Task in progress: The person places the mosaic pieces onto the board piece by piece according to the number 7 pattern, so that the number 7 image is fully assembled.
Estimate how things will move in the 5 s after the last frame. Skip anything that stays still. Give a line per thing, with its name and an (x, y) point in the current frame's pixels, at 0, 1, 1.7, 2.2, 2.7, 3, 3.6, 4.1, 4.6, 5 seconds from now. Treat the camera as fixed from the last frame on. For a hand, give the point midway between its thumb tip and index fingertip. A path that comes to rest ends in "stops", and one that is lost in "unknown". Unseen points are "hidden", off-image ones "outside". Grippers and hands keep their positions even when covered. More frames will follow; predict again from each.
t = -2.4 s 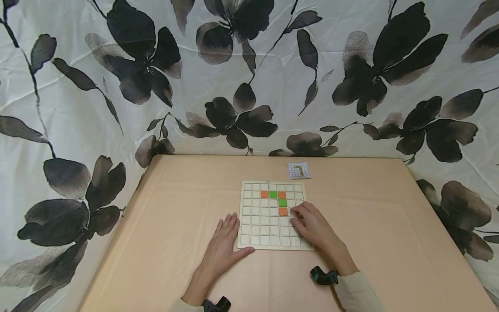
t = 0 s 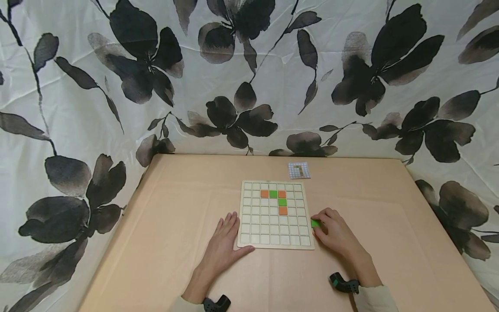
green square mosaic tile: (315, 224) (315, 223) (317, 222) (316, 222) (316, 222) (315, 221) (309, 220) (300, 219) (294, 219) (289, 219)
right hand: (313, 225) (313, 226) (314, 224) (313, 225) (314, 225) (314, 223) (309, 222) (300, 222) (294, 221) (288, 221)

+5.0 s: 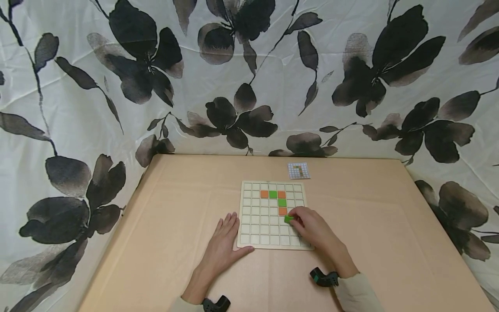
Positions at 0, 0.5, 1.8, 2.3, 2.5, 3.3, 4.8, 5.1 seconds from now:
right hand: (288, 221) (284, 222) (283, 223) (283, 225) (283, 224) (294, 223) (314, 232) (315, 235)

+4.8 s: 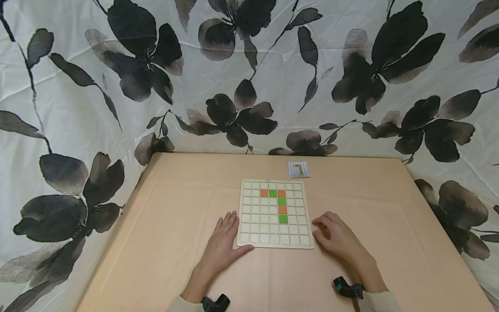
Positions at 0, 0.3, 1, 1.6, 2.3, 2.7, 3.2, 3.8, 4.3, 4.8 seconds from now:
orange square mosaic tile: (316, 235) (316, 235) (318, 233) (322, 232) (319, 228) (319, 228) (319, 228) (314, 220) (307, 218) (297, 221)
right hand: (314, 230) (315, 233) (315, 238) (318, 236) (317, 231) (317, 231) (317, 230) (311, 224) (306, 221) (297, 224)

